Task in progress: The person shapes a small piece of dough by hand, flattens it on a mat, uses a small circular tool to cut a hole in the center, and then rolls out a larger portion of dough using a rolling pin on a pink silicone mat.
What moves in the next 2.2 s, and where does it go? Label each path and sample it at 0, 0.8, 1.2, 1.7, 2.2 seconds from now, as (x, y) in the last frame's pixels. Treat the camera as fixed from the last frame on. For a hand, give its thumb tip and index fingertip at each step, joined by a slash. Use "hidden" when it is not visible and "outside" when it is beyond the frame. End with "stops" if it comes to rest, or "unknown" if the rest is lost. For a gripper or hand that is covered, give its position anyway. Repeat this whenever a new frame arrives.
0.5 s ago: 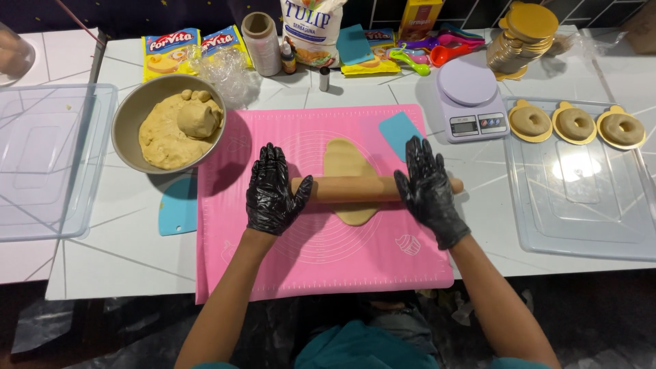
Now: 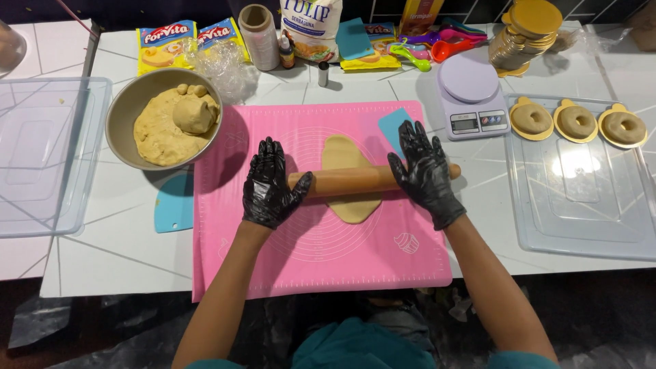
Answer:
wooden rolling pin: (356, 181) (360, 197) (360, 158) (364, 145) (359, 167)
left hand: (309, 175)/(277, 145) (316, 195)/(284, 163) (303, 113)/(281, 97) (305, 67)/(289, 51) (305, 142)/(288, 118)
right hand: (391, 156)/(400, 127) (394, 192)/(408, 161) (400, 116)/(403, 99) (383, 129)/(392, 106) (387, 159)/(395, 132)

